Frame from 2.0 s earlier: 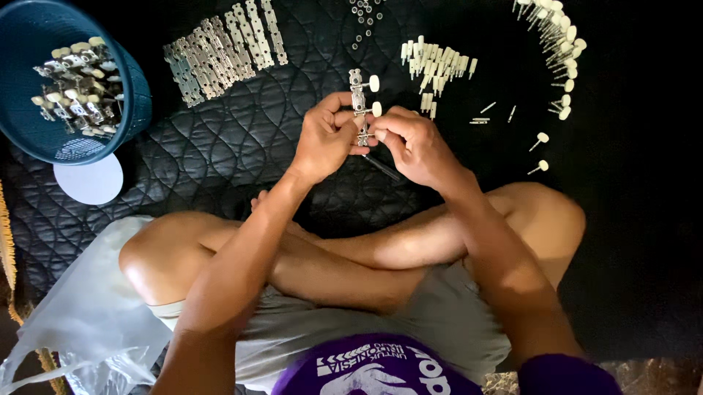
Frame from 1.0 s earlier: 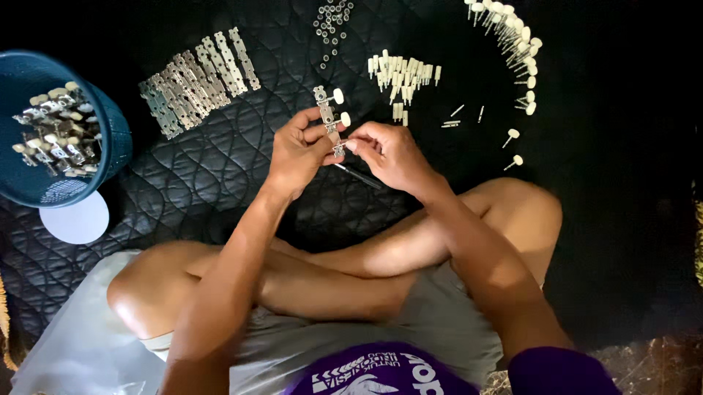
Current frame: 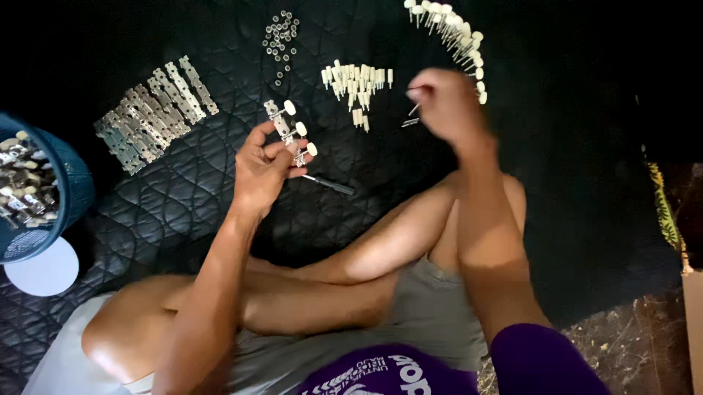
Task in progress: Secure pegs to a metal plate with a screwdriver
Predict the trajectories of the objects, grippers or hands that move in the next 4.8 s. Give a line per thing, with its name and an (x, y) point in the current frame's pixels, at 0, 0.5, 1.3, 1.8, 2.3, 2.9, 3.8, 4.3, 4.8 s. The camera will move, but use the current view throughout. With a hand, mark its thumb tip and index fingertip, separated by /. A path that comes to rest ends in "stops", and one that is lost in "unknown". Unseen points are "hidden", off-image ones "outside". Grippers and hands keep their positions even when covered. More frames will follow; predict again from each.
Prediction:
metal tuner plate with three white pegs: (286, 133) (286, 134) (289, 133) (293, 136) (293, 137) (294, 155) (271, 136) (262, 125) (270, 125)
left hand: (296, 144)/(284, 127) (292, 145)/(287, 127) (295, 146)/(292, 126) (297, 146)/(296, 127) (297, 146)/(297, 128) (309, 164)/(299, 150) (279, 142)/(274, 133) (270, 133)/(265, 131) (277, 134)/(277, 126)
right hand: (419, 90)/(409, 94) (441, 105)/(443, 98) (330, 142)/(322, 135) (310, 152)/(302, 148) (306, 159)/(299, 148) (316, 172)/(301, 164) (313, 122)/(300, 114) (299, 70)/(290, 78) (297, 77)/(292, 81)

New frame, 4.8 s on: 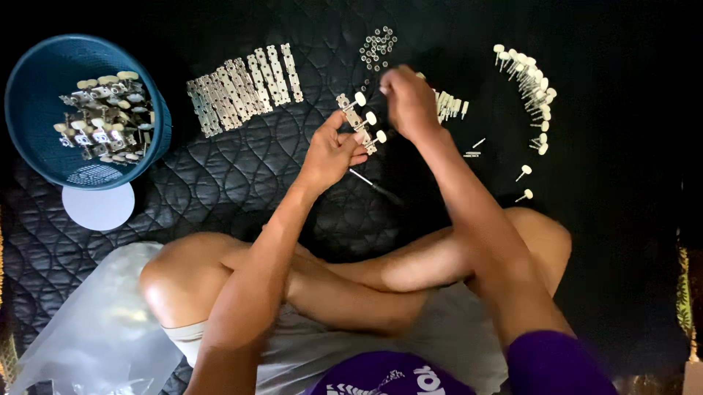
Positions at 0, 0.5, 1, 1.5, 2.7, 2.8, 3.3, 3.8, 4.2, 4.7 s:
black-handled screwdriver: (377, 187) (377, 187) (377, 187) (377, 187) (377, 187) (377, 187) (377, 187) (373, 186) (422, 140) (398, 142)
left hand: (363, 133)/(363, 125) (366, 147)/(363, 134) (363, 145)/(358, 131) (365, 144)/(354, 125) (364, 147)/(361, 133) (363, 146)/(360, 132) (363, 143)/(361, 130) (355, 133)/(347, 122) stops
right hand: (389, 86)/(385, 88) (382, 150)/(380, 148) (380, 147)/(377, 147) (377, 150)/(375, 147) (375, 150)/(372, 145) (376, 150)/(371, 145) (377, 146)/(373, 139) (380, 203)/(388, 188) (435, 154)/(430, 142) (419, 149)/(408, 139)

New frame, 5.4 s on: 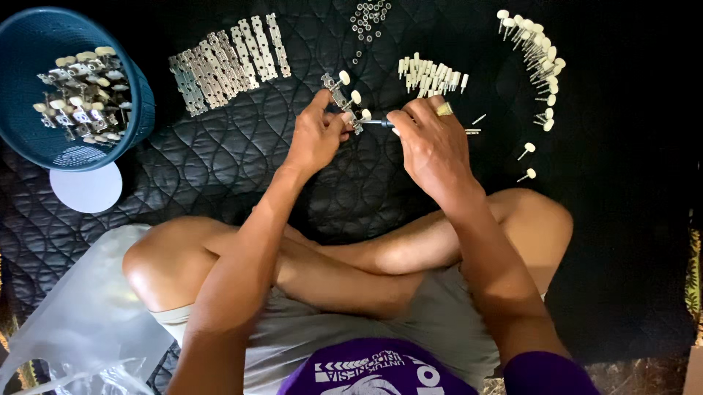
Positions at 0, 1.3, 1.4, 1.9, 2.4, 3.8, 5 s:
left hand: (350, 112)/(340, 95) (349, 118)/(335, 91) (351, 118)/(334, 89) (351, 119)/(340, 93) (352, 117)/(335, 91) (354, 118)/(343, 100) (349, 123)/(342, 111)
right hand: (403, 127)/(392, 121) (397, 134)/(396, 123) (392, 128)/(397, 123) (386, 133)/(395, 114) (394, 121)/(400, 112) (399, 122)/(405, 113) (397, 128)/(405, 123)

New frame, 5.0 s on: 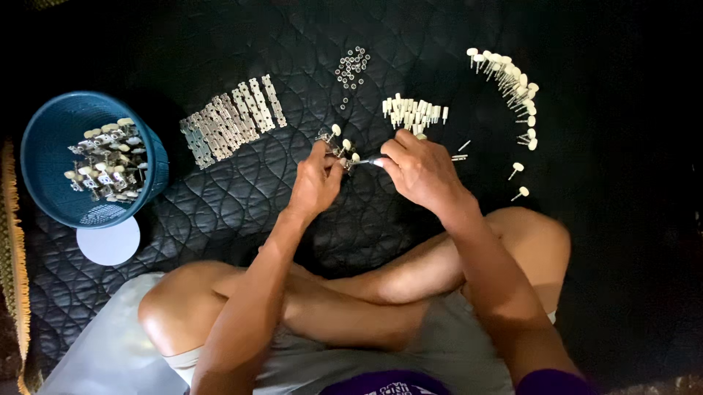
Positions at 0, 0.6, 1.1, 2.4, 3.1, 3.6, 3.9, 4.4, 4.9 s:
metal tuner plate with three white pegs: (337, 150) (335, 148) (332, 148) (335, 141) (335, 150) (336, 152) (343, 141) (357, 123) (173, 89)
black-handled screwdriver: (375, 160) (365, 168) (362, 169) (361, 202) stops
left hand: (340, 163)/(334, 153) (333, 162)/(328, 147) (334, 162)/(325, 148) (341, 153)/(330, 135) (304, 136)/(323, 136) (301, 135)/(319, 148) (345, 149)/(342, 144) (336, 152)/(322, 124) (266, 123)/(301, 119)
right hand: (382, 164)/(388, 159) (371, 176)/(383, 175) (367, 175)/(374, 174) (350, 167)/(352, 152) (344, 165)/(340, 157) (344, 163)/(341, 163) (347, 157)/(343, 155) (350, 149)/(344, 150) (125, 157)/(115, 158)

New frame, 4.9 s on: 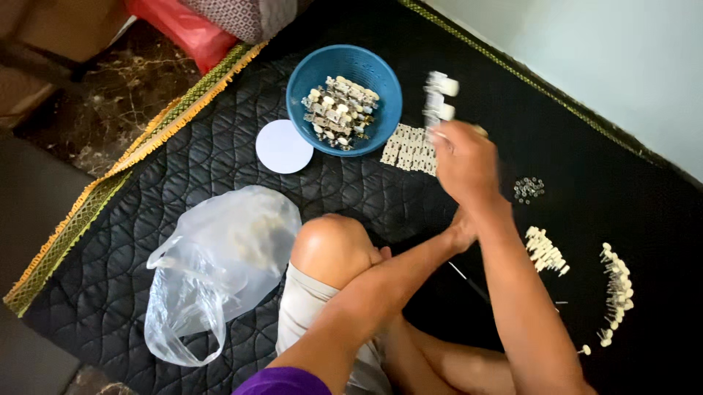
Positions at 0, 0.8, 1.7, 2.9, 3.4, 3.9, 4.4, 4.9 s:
metal tuner plate with three white pegs: (438, 108) (351, 96) (345, 89) (357, 92) stops
bare perforated metal plate: (466, 162) (466, 162) (466, 162) (466, 162) (482, 205) (505, 272) (522, 255) (522, 249)
left hand: (491, 183)/(499, 196) (496, 185)/(499, 190) (511, 204)/(512, 215) (449, 185)/(449, 194) (496, 209)/(491, 210) (523, 269)/(526, 262) (540, 258)/(544, 245) (534, 252)/(534, 244)
right hand: (436, 136)/(432, 131) (366, 94)/(358, 96) (363, 98)/(364, 80) (465, 178)/(466, 183) (494, 232)/(497, 225) (515, 298)/(517, 292) (552, 282)/(554, 271) (560, 277)/(561, 266)

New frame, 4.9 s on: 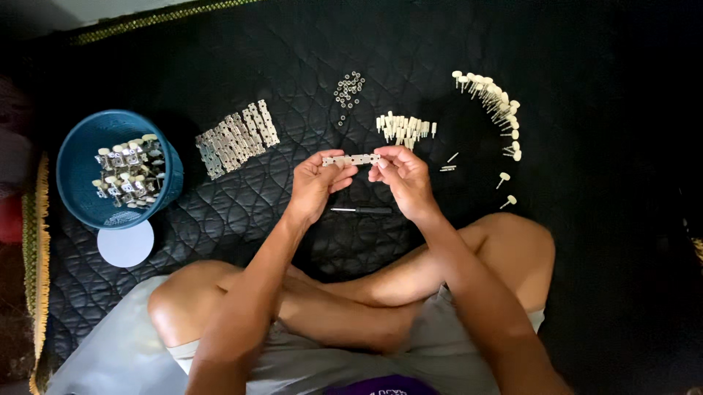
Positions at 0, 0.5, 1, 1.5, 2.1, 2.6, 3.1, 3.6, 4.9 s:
bare perforated metal plate: (351, 160) (364, 170) (370, 197) (361, 196) (355, 183) (353, 186) (356, 181) (343, 169) (342, 162)
left hand: (342, 162)/(343, 153) (354, 177)/(357, 171) (374, 205)/(380, 196) (367, 189)/(375, 196) (356, 176)/(364, 199) (352, 182)/(361, 202) (355, 180)/(364, 197) (344, 169)/(353, 189) (342, 161)/(354, 179)
right hand: (380, 163)/(377, 152) (384, 158)/(381, 152) (373, 182)/(363, 172) (368, 174)/(364, 167) (364, 175)/(360, 170) (365, 178)/(361, 174) (366, 177)/(362, 173) (371, 183)/(367, 177) (503, 197)/(517, 213)

